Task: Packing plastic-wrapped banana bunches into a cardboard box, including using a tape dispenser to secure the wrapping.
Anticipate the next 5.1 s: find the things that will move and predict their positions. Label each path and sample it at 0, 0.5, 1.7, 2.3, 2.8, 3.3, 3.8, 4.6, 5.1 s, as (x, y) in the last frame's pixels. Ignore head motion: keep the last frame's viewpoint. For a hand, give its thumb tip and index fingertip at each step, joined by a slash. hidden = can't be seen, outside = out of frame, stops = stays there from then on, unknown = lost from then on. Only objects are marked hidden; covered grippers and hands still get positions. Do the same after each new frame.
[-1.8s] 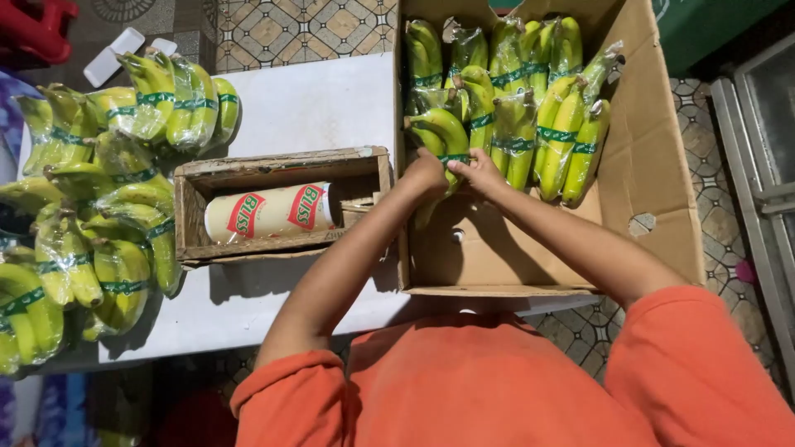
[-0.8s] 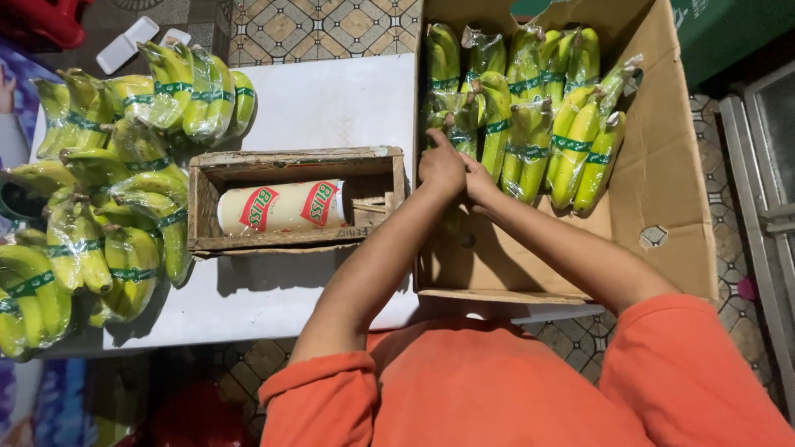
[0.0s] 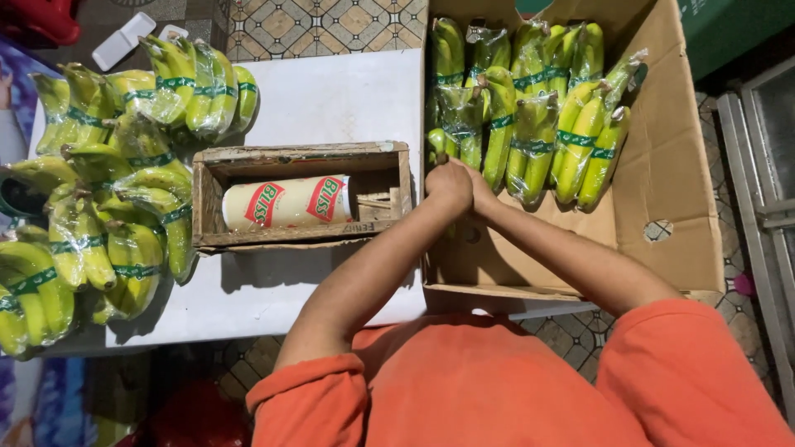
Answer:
plastic-wrapped green banana bunch: (443, 178) (448, 179) hidden hidden hidden (450, 195) stops
plastic-wrapped green banana bunch: (212, 91) (212, 91) (208, 89) (212, 65) (197, 14) (379, 44) (514, 129) (482, 186) (482, 181)
left hand: (461, 172)/(448, 167) (478, 197)/(468, 197) (214, 119)/(205, 123) (218, 99)/(222, 112) (226, 89)/(210, 73) (372, 101)/(363, 75) (497, 138)/(467, 72) (481, 145)/(482, 149) (494, 147)/(492, 146)
right hand: (455, 164)/(449, 148) (462, 159)/(458, 133) (254, 116)/(255, 105) (235, 82)/(246, 86) (233, 58)/(239, 29) (411, 66)/(415, 24) (515, 149)/(521, 138) (484, 203)/(488, 189) (489, 186)/(503, 168)

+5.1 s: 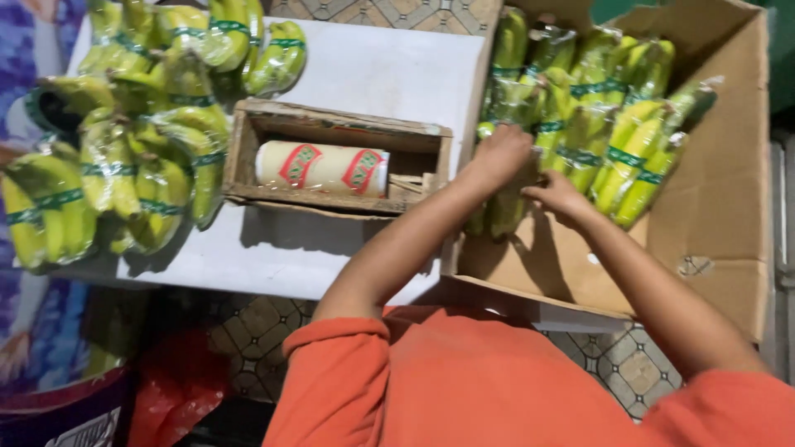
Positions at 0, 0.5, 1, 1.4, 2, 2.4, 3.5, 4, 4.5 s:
plastic-wrapped green banana bunch: (509, 184) (503, 203) stops
plastic-wrapped green banana bunch: (229, 29) (229, 29) (229, 29) (251, 45) (248, 36) outside (536, 97) (592, 179) (548, 205)
left hand: (529, 152)/(526, 151) (423, 98)/(436, 70) (206, 40)/(209, 21) (237, 60)/(235, 61) (247, 59)/(242, 67) outside (508, 101)/(532, 65) (588, 169)/(608, 137) (549, 194)/(563, 174)
right hand: (515, 189)/(531, 175) (404, 81)/(401, 53) (253, 70)/(251, 59) (257, 82)/(278, 79) (246, 66)/(261, 71) (215, 25)/outside (559, 104)/(571, 93) (602, 192)/(608, 169) (560, 215)/(564, 188)

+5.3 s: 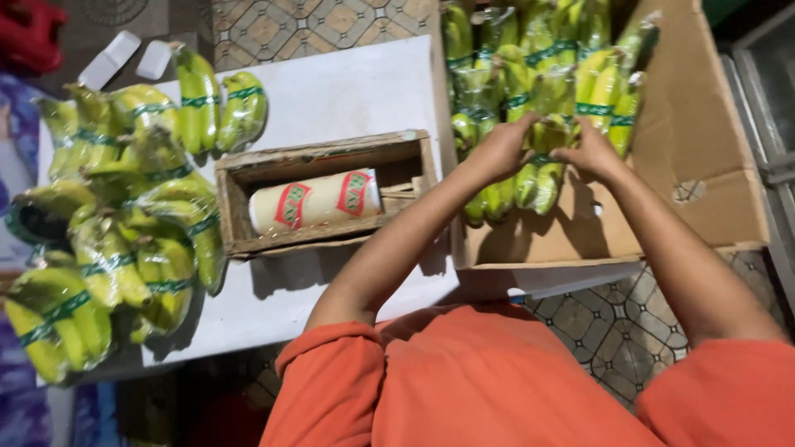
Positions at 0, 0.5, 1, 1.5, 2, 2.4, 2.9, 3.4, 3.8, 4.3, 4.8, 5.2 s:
plastic-wrapped green banana bunch: (543, 161) (526, 163) stops
plastic-wrapped long banana bunch: (199, 223) (199, 223) (199, 223) (177, 222) (104, 200) (82, 177) (146, 146) (357, 91) (551, 84) (599, 129) (578, 153) (582, 152)
left hand: (533, 152)/(541, 118) (362, 100)/(356, 74) (159, 188)/(135, 174) (173, 202)/(167, 192) (64, 202)/(126, 185) (131, 210)/(142, 168) (207, 180)/(188, 141) (357, 123)/(357, 116) (537, 108)/(514, 81) (574, 142)/(566, 130) (586, 173)/(553, 150) (577, 166)/(560, 160)
right hand: (552, 153)/(572, 119) (362, 92)/(353, 50) (196, 193)/(186, 170) (186, 222)/(175, 182) (124, 179)/(103, 135) (84, 143)/(77, 81) (184, 132)/(176, 97) (389, 78)/(375, 39) (556, 73)/(551, 44) (599, 130)/(603, 125) (570, 154)/(579, 150) (577, 154)/(583, 149)

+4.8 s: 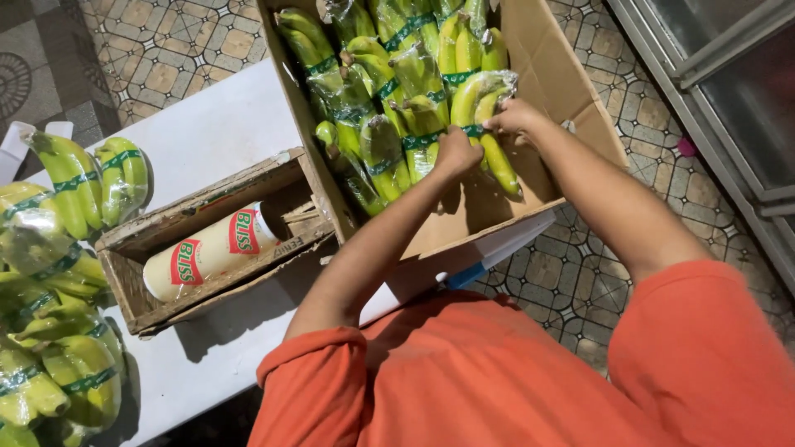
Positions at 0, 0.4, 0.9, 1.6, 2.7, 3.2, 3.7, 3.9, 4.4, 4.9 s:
plastic-wrapped yellow-green banana bunch: (20, 376) (20, 376) (20, 376) (20, 376) (12, 373) outside (17, 263) (91, 220) (239, 148) (302, 118)
left hand: (486, 149)/(452, 132) (481, 142)/(466, 138) (542, 201)/(558, 183) (112, 400)/(95, 360) (19, 397)/(23, 406) outside (9, 316)/outside (56, 288)/(39, 239) (142, 251)/(161, 232) (221, 245)/(213, 245)
right hand: (480, 127)/(489, 120) (488, 124)/(494, 117) (493, 141)/(509, 133) (137, 285)/(143, 276) (58, 409)/(60, 378) (36, 379)/outside (125, 299)/(89, 273) (118, 245)/(97, 228) (213, 178)/(216, 143) (273, 142)/(309, 94)

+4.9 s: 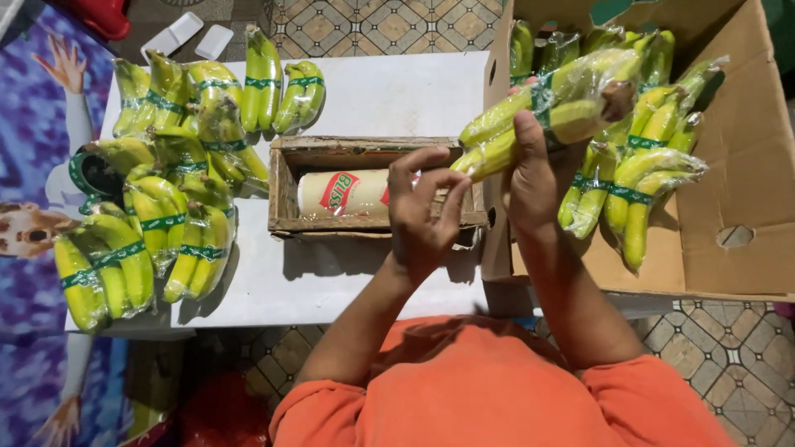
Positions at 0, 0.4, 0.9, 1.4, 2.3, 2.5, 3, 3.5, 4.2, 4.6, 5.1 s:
plastic-wrapped yellow-green banana bunch: (550, 106) (579, 111) (584, 112) (585, 114) (585, 124) (589, 122) (608, 119) (597, 124) (587, 132) (590, 130) (582, 118)
left hand: (465, 178)/(459, 175) (434, 162)/(438, 162) (480, 179)/(474, 158) (427, 129)/(431, 138) (482, 198)/(486, 192) (519, 235)/(517, 219) (493, 198)/(494, 182) (498, 185)/(490, 166) (504, 165)/(503, 161) (488, 163)/(488, 166) (472, 175)/(469, 191)
right hand: (525, 114)/(575, 89) (555, 115)/(603, 91) (556, 124)/(598, 91) (564, 125)/(568, 82) (553, 138)/(600, 93) (557, 131)/(591, 91) (576, 127)/(637, 93) (565, 133)/(646, 91) (551, 142)/(638, 101) (558, 139)/(643, 95) (553, 129)/(604, 89)

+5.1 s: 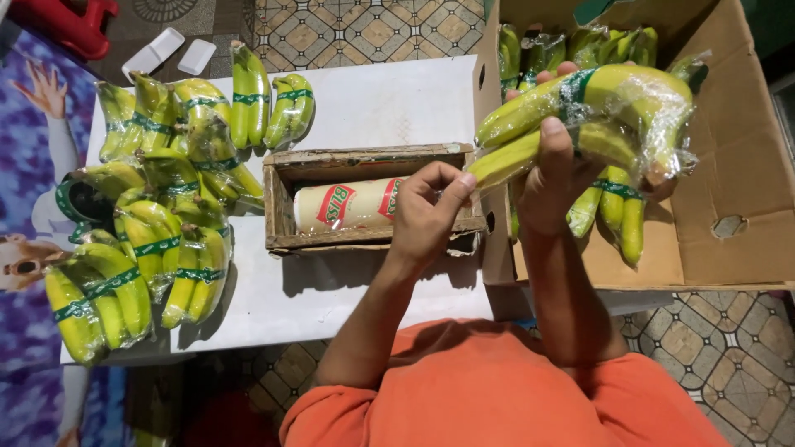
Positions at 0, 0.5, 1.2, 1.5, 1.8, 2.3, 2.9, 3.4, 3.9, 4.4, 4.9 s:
plastic-wrapped yellow-green banana bunch: (578, 115) (578, 107) (595, 108) (595, 108) (585, 110) (582, 118) (562, 122) (547, 116) (536, 111) (535, 110) (544, 107)
left hand: (470, 177)/(468, 194) (461, 179)/(455, 201) (462, 160)/(473, 167) (479, 170)/(477, 146) (488, 172)/(485, 170) (450, 154)/(449, 163) (465, 152)/(469, 151) (499, 158)/(483, 113) (493, 154)/(441, 102) (483, 130)/(489, 124) (501, 149)/(511, 131)
right hand: (549, 127)/(598, 86) (554, 120)/(569, 78) (571, 123)/(581, 77) (570, 122)/(588, 74) (560, 125)/(565, 80) (558, 136)/(594, 77) (545, 130)/(535, 92) (549, 119)/(516, 103) (570, 110)/(530, 105) (561, 112)/(532, 107) (574, 114)/(548, 110)

